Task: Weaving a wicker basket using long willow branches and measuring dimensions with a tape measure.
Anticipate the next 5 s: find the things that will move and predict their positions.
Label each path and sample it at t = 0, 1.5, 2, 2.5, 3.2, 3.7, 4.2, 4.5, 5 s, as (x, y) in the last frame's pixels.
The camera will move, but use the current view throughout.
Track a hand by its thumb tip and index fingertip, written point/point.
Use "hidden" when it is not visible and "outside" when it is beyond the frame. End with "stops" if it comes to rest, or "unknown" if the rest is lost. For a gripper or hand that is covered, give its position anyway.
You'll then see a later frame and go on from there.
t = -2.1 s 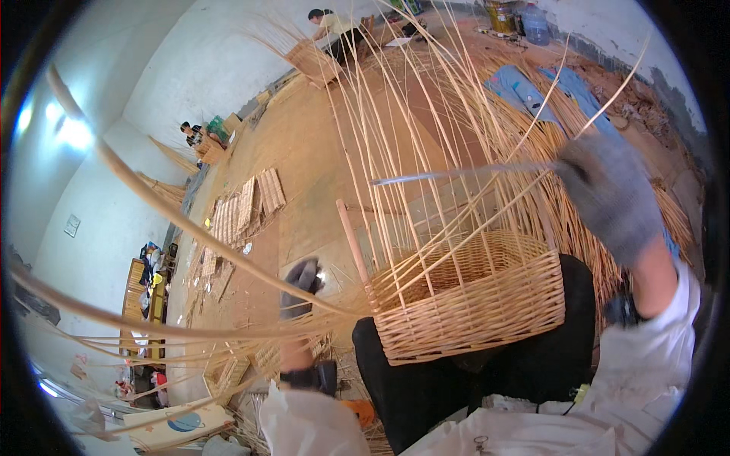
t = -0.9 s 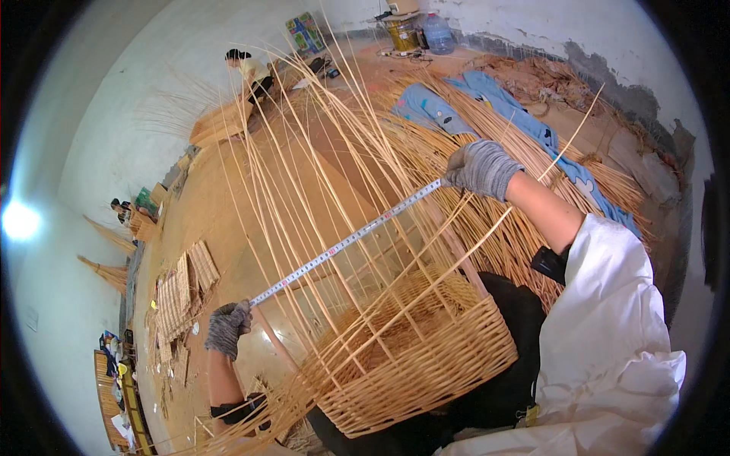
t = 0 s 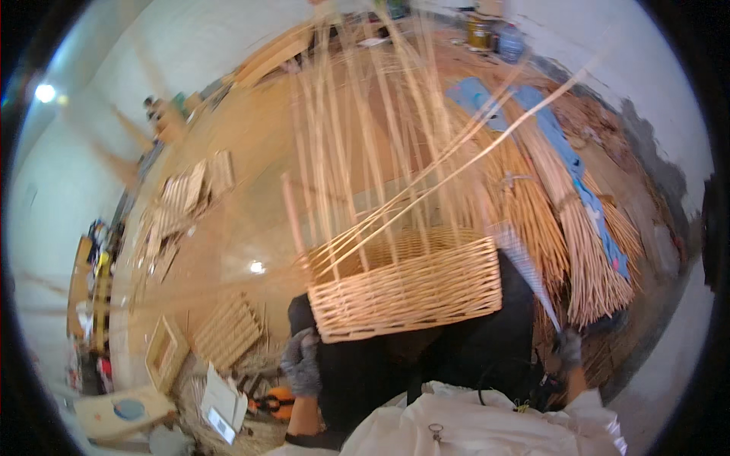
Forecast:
partly woven wicker basket: (404, 285) (437, 264) (426, 267) (428, 269) (419, 278) (419, 278) (408, 283) stops
left hand: (316, 329)/(316, 324) (365, 296)/(331, 262) (367, 299)/(334, 267) (364, 298)/(334, 269) (372, 266)/(364, 269) (379, 259)/(357, 257) (422, 244)/(404, 250) (427, 245)/(408, 240) (502, 269)/(469, 233)
right hand: (576, 332)/(574, 337) (360, 198)/(363, 195) (356, 254)/(356, 249) (353, 254)/(354, 261) (372, 218)/(370, 211) (436, 213)/(432, 205) (416, 182)/(419, 162) (503, 212)/(497, 206) (504, 187)/(500, 179)

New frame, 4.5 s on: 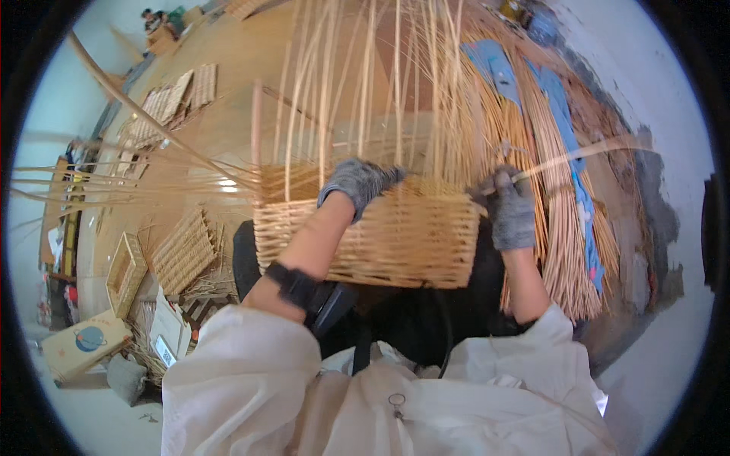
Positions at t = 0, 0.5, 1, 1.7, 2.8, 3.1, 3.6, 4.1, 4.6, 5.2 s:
partly woven wicker basket: (367, 228) (367, 228) (368, 229) (345, 218) (368, 224) (361, 225) (363, 225) (361, 229) (362, 226) (354, 225)
left hand: (397, 190)/(377, 181) (475, 238)/(447, 189) (483, 236)/(468, 200) (301, 204)/(285, 197) (304, 228)/(288, 207) (318, 189)/(309, 170) (366, 196)/(346, 187) (422, 201)/(398, 194) (457, 227)/(428, 174) (298, 218)/(282, 203)
right hand: (492, 175)/(487, 167) (497, 150)/(494, 141) (522, 190)/(513, 198) (343, 174)/(344, 177) (404, 169)/(401, 170) (375, 177)/(372, 173) (433, 135)/(432, 126) (453, 142)/(448, 129) (512, 173)/(501, 171) (312, 189)/(304, 180)

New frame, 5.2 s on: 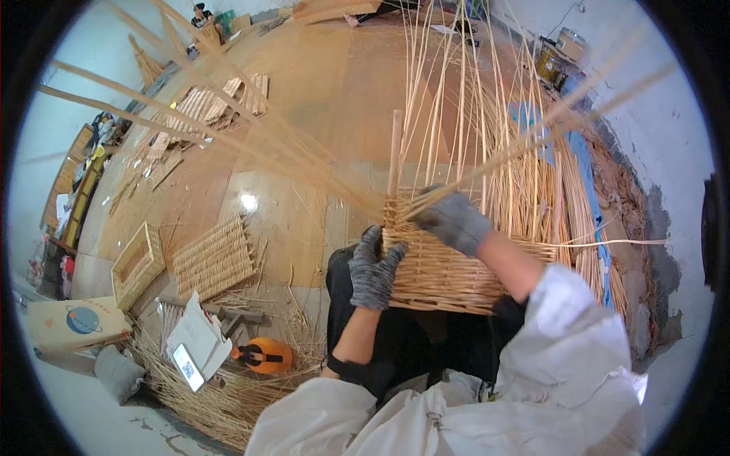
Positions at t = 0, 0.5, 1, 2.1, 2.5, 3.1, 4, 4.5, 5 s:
partly woven wicker basket: (456, 260) (449, 259) (459, 262) (466, 263) (463, 264) (469, 262) (476, 262) (479, 259) (455, 267)
left hand: (402, 247)/(382, 230) (402, 250)/(389, 235) (389, 245)/(375, 231) (445, 221)/(422, 224) (491, 240)/(467, 230) (493, 220)/(487, 215) (562, 271)/(550, 246) (518, 236)/(515, 238) (531, 219)/(530, 207)
right hand: (423, 222)/(414, 212) (431, 179)/(436, 177) (472, 267)/(459, 246) (513, 206)/(505, 205) (496, 176)/(503, 153) (566, 228)/(558, 226) (617, 253)/(611, 240) (541, 238)/(535, 235) (538, 243)/(539, 241)

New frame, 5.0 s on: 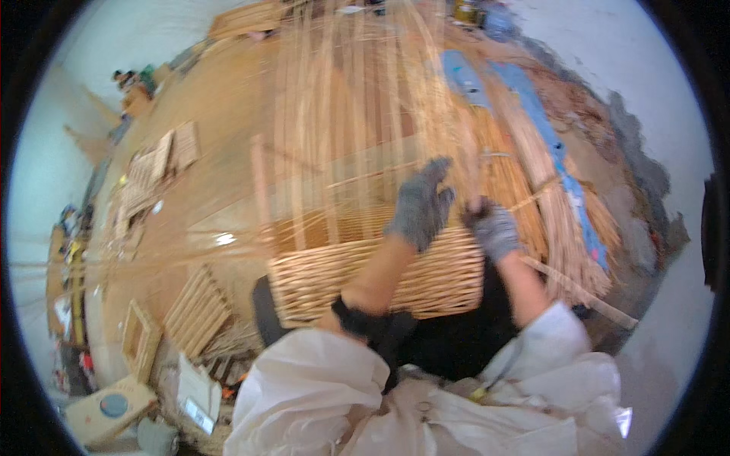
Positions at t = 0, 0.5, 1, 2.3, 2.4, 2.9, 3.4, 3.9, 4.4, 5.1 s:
partly woven wicker basket: (374, 268) (349, 274) (337, 278) (352, 268) (348, 270) (376, 262) (362, 271) (368, 271) stops
left hand: (432, 194)/(428, 181) (306, 265)/(285, 251) (306, 259)/(290, 249) (304, 238)/(288, 235) (304, 241)/(289, 238) (350, 321)/(322, 276) (382, 253)/(350, 235) (454, 249)/(417, 212) (313, 264)/(281, 255) (311, 274)/(288, 263)
right hand: (461, 212)/(466, 207) (271, 265)/(287, 253) (289, 261)/(292, 252) (287, 153)/(310, 144) (298, 159)/(315, 158) (386, 210)/(381, 212) (426, 180)/(422, 165) (433, 151)/(430, 120) (362, 243)/(363, 217) (320, 230)/(326, 226)

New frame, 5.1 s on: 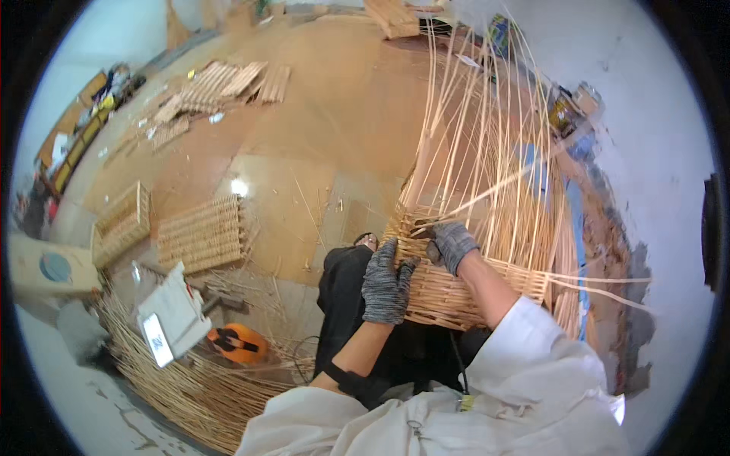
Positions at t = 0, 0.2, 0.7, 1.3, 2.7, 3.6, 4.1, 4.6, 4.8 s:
partly woven wicker basket: (459, 279) (458, 277) (432, 282) (458, 285) (423, 285) (460, 276) (440, 279) (457, 280) (451, 283)
left hand: (411, 262)/(394, 242) (399, 261)/(383, 242) (458, 272)/(443, 235) (434, 221)/(414, 222) (521, 302)/(503, 269) (403, 244)/(387, 228) (417, 239)/(402, 228) (421, 239)/(398, 223) (468, 284)/(461, 247)
right hand: (426, 231)/(428, 230) (480, 216)/(476, 216) (438, 190)/(442, 185) (496, 239)/(493, 233) (549, 291)/(547, 285) (447, 233)/(442, 238) (451, 187)/(454, 181) (497, 241)/(491, 241) (476, 243)/(474, 238)

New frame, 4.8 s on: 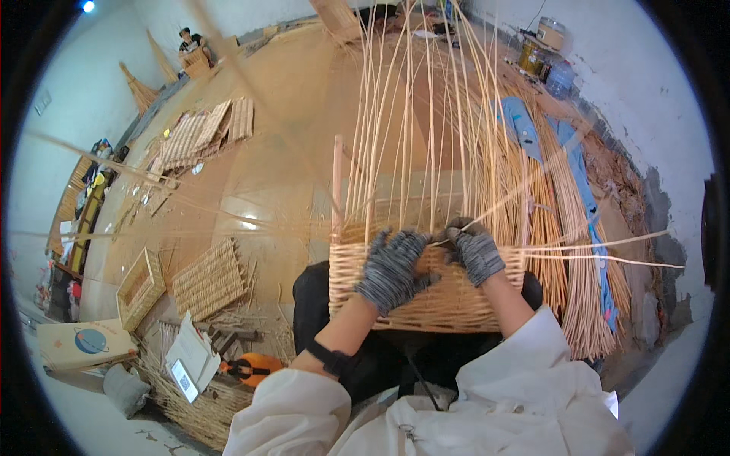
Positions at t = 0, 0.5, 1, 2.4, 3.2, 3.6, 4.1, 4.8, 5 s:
partly woven wicker basket: (424, 276) (424, 271) (422, 273) (425, 273) (428, 271) (420, 270) (424, 274) (437, 265) (424, 274)
left hand: (437, 276)/(421, 238) (451, 259)/(428, 237) (498, 268)/(477, 236) (387, 258)/(395, 238) (433, 255)/(406, 225) (470, 262)/(447, 223) (497, 228)/(491, 221) (551, 254)/(550, 244) (545, 266)/(549, 254)
right hand: (449, 227)/(448, 221) (517, 223)/(516, 214) (533, 214)/(535, 198) (426, 238)/(405, 226) (495, 214)/(487, 210) (506, 202)/(504, 186) (544, 231)/(538, 226) (598, 214)/(585, 196) (523, 237)/(518, 230)

